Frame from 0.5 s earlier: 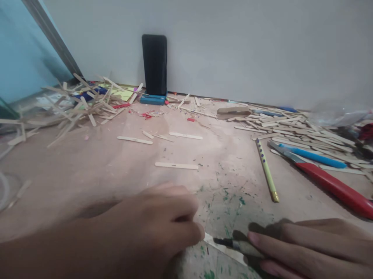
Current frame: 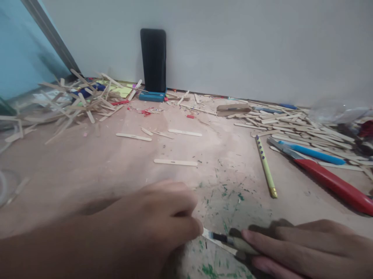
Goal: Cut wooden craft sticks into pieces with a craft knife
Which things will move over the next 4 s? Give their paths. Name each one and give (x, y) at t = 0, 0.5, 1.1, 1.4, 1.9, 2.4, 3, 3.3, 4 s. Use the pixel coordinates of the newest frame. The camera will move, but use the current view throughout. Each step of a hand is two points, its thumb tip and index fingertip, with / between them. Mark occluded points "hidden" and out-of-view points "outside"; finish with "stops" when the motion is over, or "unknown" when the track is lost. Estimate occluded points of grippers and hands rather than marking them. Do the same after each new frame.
craft knife with olive handle: hidden (246, 245) (251, 247) (251, 247) (249, 243) (254, 235) (260, 218) (251, 218) (310, 182)
wooden craft stick: (217, 242) (220, 241) (222, 242) (223, 242) (222, 241) (221, 240) (221, 236) (217, 234) (210, 227)
left hand: (166, 234)/(185, 255) (174, 219)/(179, 246) (180, 211)/(183, 242) (179, 212)/(184, 242) (182, 211)/(184, 240) (184, 217)/(197, 241) (193, 229)/(208, 243) (186, 220)/(193, 249) (181, 224)/(179, 232)

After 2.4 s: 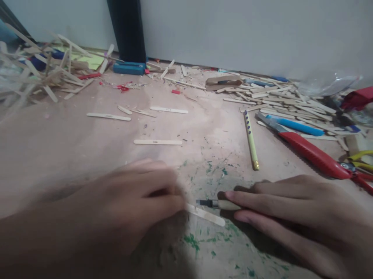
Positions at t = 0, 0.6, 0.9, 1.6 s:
craft knife with olive handle: (231, 205) (237, 190) (229, 191) (286, 153)
wooden craft stick: (200, 213) (200, 210) (197, 209) (193, 202)
left hand: (165, 196)/(178, 216) (173, 207)/(188, 217) (165, 200)/(174, 224) (165, 203)/(163, 210)
right hand: (243, 223)/(219, 208) (247, 194)/(233, 192) (239, 192)/(221, 197) (270, 148)/(263, 152)

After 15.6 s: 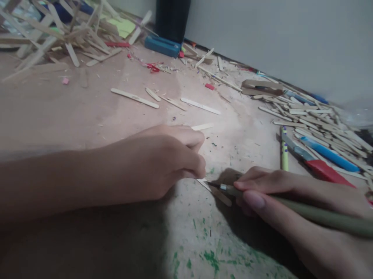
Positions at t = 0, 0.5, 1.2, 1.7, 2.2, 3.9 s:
craft knife with olive handle: (277, 202) (276, 190) (283, 194) hidden (300, 248) (262, 233)
wooden craft stick: (210, 188) (211, 188) (209, 187) (220, 225) (220, 228) (223, 226)
left hand: (187, 158)/(193, 183) (184, 160)/(193, 185) (189, 164)/(191, 185) (200, 204)/(197, 227) (191, 202)/(178, 233) (200, 200)/(206, 204)
right hand: (237, 198)/(235, 209) (235, 170)/(236, 198) (238, 170)/(238, 199) unknown

